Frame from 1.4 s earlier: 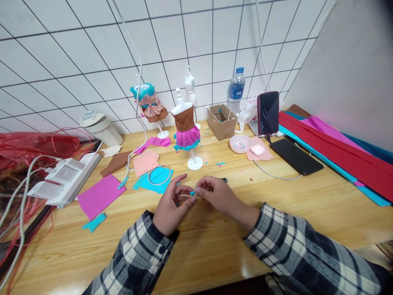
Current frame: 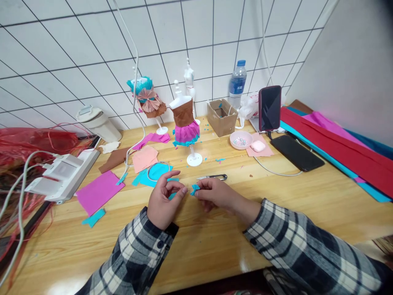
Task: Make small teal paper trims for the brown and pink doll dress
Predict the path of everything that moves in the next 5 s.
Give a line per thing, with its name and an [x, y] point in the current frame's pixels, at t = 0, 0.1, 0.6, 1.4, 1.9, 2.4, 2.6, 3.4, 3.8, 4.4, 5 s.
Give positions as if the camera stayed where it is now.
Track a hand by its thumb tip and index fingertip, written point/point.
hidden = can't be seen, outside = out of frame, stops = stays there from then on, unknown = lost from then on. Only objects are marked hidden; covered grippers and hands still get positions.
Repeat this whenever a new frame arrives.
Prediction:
small teal paper bow: [195, 189] [196, 189] [197, 194] [195, 187] [199, 193] [199, 197] [198, 193] [194, 190] [195, 191] [196, 192] [191, 186]
left hand: [188, 188]/[179, 173] [190, 189]/[185, 179] [195, 195]/[192, 199] [193, 192]/[191, 194] [195, 194]/[193, 196] [196, 196]/[193, 201] [195, 194]/[193, 198] [195, 193]/[190, 194] [191, 192]/[187, 182] [193, 191]/[191, 184] [190, 189]/[187, 190]
right hand: [192, 195]/[195, 195] [195, 195]/[197, 194] [197, 200]/[200, 199] [195, 197]/[197, 196] [199, 202]/[200, 200] [199, 205]/[202, 203] [197, 203]/[202, 201] [196, 197]/[198, 197] [199, 197]/[198, 199] [204, 193]/[202, 193] [196, 193]/[193, 188]

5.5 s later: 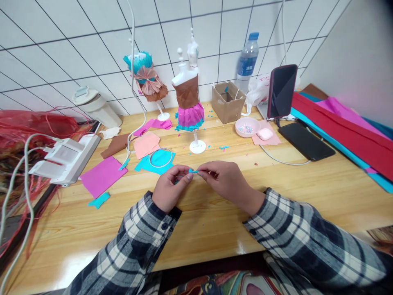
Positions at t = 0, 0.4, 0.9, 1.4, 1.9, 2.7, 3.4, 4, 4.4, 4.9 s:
small teal paper bow: [193, 172] [196, 178] [193, 176] [190, 170] [194, 174] [194, 180] [192, 176] [188, 176] [189, 174] [198, 178]
black thread snips: [218, 165] [218, 165] [208, 170] [197, 168] hidden hidden [199, 172] [207, 167] [230, 166] [230, 166]
left hand: [193, 175]/[191, 171] [197, 179]/[197, 181] [193, 176]/[192, 179] [189, 172]/[190, 174] [193, 174]/[193, 177] [194, 179]/[194, 184] [191, 173]/[193, 181] [189, 178]/[182, 177] [187, 174]/[185, 172] [197, 177]/[198, 181]
right hand: [199, 173]/[197, 174] [199, 179]/[198, 180] [209, 171]/[211, 168] [200, 170]/[201, 177] [196, 176]/[199, 181] [195, 182]/[202, 187] [199, 173]/[202, 183] [206, 169]/[205, 165] [193, 171]/[192, 172] [198, 173]/[196, 169]

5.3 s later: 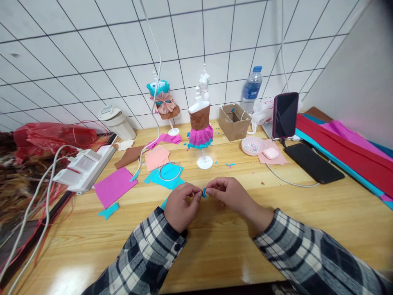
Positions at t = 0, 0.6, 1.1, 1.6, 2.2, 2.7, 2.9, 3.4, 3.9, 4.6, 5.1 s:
left hand: [201, 193]/[202, 196] [203, 194]/[204, 191] [203, 194]/[201, 195] [204, 195]/[202, 194] [203, 193]/[199, 194] [204, 192]/[198, 186] [203, 194]/[199, 187] [203, 193]/[201, 194] [199, 188]/[197, 191] [204, 193]/[202, 190] [202, 189]/[198, 191]

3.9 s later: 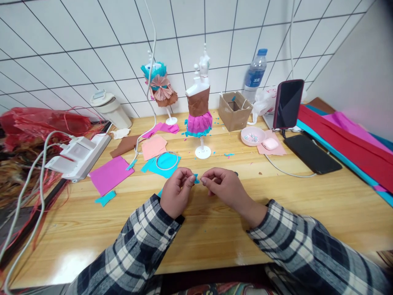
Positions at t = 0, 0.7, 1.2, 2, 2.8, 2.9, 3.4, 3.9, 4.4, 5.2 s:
left hand: [195, 177]/[193, 180] [200, 182]/[198, 178] [199, 178]/[195, 179] [201, 178]/[196, 179] [200, 178]/[195, 180] [201, 179]/[196, 181] [199, 176]/[195, 179] [199, 177]/[195, 179] [201, 182]/[196, 170] [202, 184]/[191, 172]

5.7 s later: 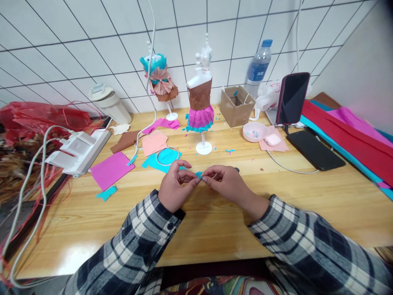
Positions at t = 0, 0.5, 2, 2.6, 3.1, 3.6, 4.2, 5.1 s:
teal crepe paper strip: hidden hidden [164, 186] [164, 186] [164, 186] [164, 186] [164, 186] [172, 181]
left hand: [203, 180]/[190, 169] [199, 181]/[194, 164] [203, 182]/[201, 184] [204, 182]/[201, 182] [204, 182]/[200, 185] [203, 180]/[200, 182] [203, 180]/[202, 183] [179, 173]/[176, 172]
right hand: [204, 179]/[202, 180] [205, 180]/[204, 181] [204, 180]/[207, 180] [203, 175]/[206, 178] [203, 181]/[204, 180] [201, 181]/[204, 177] [201, 180]/[205, 177] [212, 178]/[209, 181]

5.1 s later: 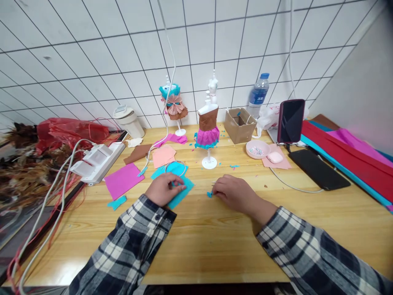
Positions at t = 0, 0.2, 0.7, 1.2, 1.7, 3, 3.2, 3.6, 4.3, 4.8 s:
thin white tape roll: [176, 169] [176, 169] [176, 169] [176, 169] [177, 170] [205, 185] [200, 183] [199, 185] [199, 184] [200, 188]
teal crepe paper strip: [181, 193] [181, 193] [187, 194] [157, 176] hidden [157, 189] stops
left hand: [186, 186]/[184, 185] [183, 192]/[172, 191] [190, 190]/[185, 189] [159, 175]/[156, 161] [179, 177]/[178, 177] [203, 203]/[207, 194] [203, 198]/[204, 196] [205, 200]/[207, 196] [206, 198]/[207, 193] [199, 194]/[200, 197]
right hand: [217, 192]/[214, 195] [220, 190]/[216, 191] [216, 184]/[214, 181] [228, 182]/[230, 181] [225, 182]/[228, 181] [208, 191]/[209, 195] [208, 195]/[209, 186] [207, 194]/[206, 187] [208, 193]/[210, 194] [207, 196]/[207, 200]

